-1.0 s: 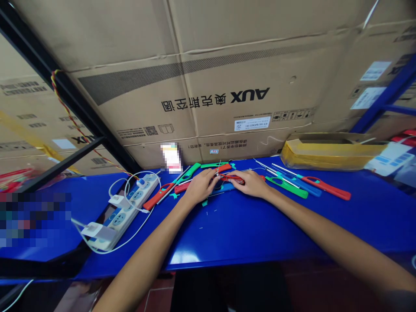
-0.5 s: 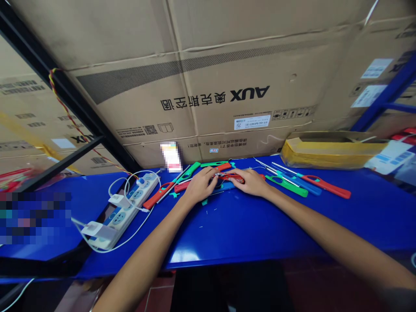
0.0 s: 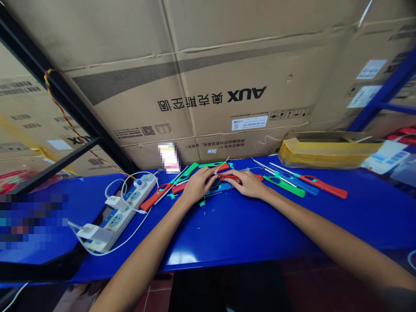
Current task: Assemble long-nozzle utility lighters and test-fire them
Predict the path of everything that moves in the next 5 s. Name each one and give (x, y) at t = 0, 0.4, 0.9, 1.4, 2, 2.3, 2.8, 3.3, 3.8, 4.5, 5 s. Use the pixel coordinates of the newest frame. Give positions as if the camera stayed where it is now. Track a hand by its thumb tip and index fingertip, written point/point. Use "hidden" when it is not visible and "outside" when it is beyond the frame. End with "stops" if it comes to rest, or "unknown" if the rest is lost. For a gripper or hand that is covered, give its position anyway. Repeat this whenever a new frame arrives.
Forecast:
left hand: (217, 176)/(220, 167) (217, 175)/(216, 164) (214, 173)/(211, 161) (214, 172)/(215, 167) (216, 175)/(213, 177) (216, 173)/(212, 172) (213, 174)/(210, 176) (215, 180)/(214, 179) (215, 179)/(216, 181) (210, 174)/(213, 174) (211, 174)/(217, 173)
right hand: (228, 180)/(222, 174) (229, 179)/(224, 173) (228, 178)/(223, 174) (228, 175)/(226, 176) (229, 172)/(226, 173) (230, 172)/(227, 171) (231, 171)/(228, 170) (229, 172)/(225, 170) (229, 172)/(225, 169) (227, 175)/(224, 172) (226, 177)/(223, 174)

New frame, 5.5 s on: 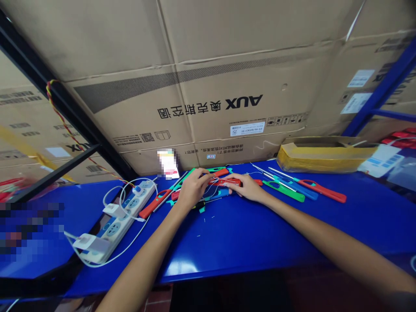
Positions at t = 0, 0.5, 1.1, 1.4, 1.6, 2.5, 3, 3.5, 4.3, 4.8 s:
left hand: (211, 178)/(216, 176) (212, 179)/(217, 177) (212, 181)/(217, 180) (212, 181)/(218, 180) (212, 181)/(218, 180) (214, 181)/(216, 180) (213, 181)/(215, 179) (216, 181)/(215, 180) stops

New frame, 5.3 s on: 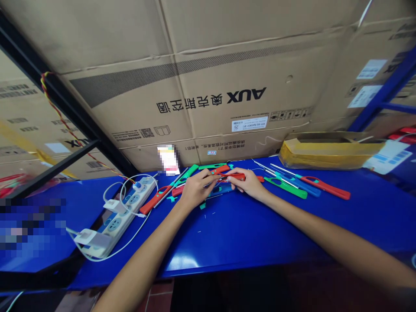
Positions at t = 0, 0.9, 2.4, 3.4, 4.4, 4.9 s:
left hand: (216, 180)/(222, 176) (221, 185)/(222, 183) (217, 177)/(220, 172) (219, 176)/(214, 176) (219, 177)/(219, 182) (217, 178)/(216, 184)

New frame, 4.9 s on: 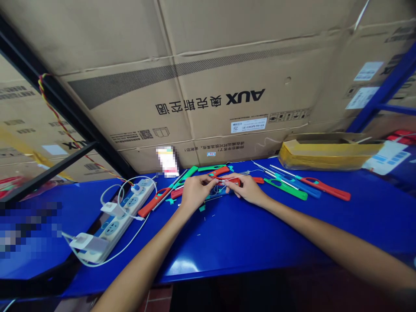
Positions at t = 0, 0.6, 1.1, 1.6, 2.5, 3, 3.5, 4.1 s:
left hand: (216, 180)/(215, 185) (218, 180)/(220, 181) (220, 183)/(224, 180) (218, 183)/(224, 182) (221, 184)/(225, 182) (220, 183)/(225, 184) (223, 184)/(221, 181) (225, 185)/(223, 183)

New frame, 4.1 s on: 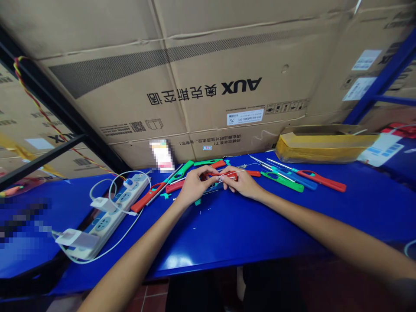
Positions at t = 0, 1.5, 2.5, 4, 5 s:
red lighter casing half: (228, 176) (228, 175) (224, 175) (222, 170) (221, 168)
left hand: (220, 177)/(218, 176) (217, 176)/(221, 175) (216, 179)/(219, 177) (213, 172)/(215, 171) (213, 175)/(217, 172)
right hand: (220, 178)/(220, 178) (220, 176)/(219, 175) (219, 181)/(220, 179) (224, 171)/(225, 173) (224, 171)/(225, 171)

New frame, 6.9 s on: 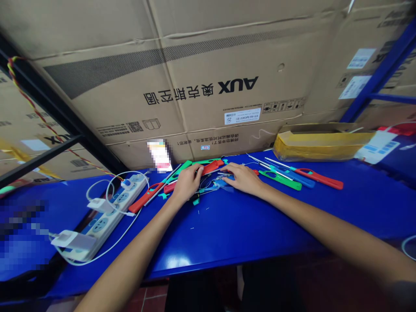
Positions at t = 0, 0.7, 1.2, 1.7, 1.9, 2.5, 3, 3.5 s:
thin igniter wire assembly: (208, 187) (209, 198) stops
blue long-nozzle lighter: (220, 183) (222, 183) (219, 180) (220, 177) (222, 176) (226, 169) (229, 166) (227, 170)
left hand: (203, 168)/(205, 170) (210, 182)/(214, 184) (211, 183)/(214, 180) (215, 180)/(218, 175) (216, 181)/(218, 176) (199, 175)/(203, 173) (197, 169)/(200, 165) (205, 171)/(209, 166)
right hand: (223, 177)/(221, 172) (223, 188)/(219, 181) (222, 177)/(223, 181) (219, 181)/(221, 175) (219, 180)/(224, 176) (228, 172)/(233, 171) (233, 168)/(236, 168) (228, 172)/(229, 171)

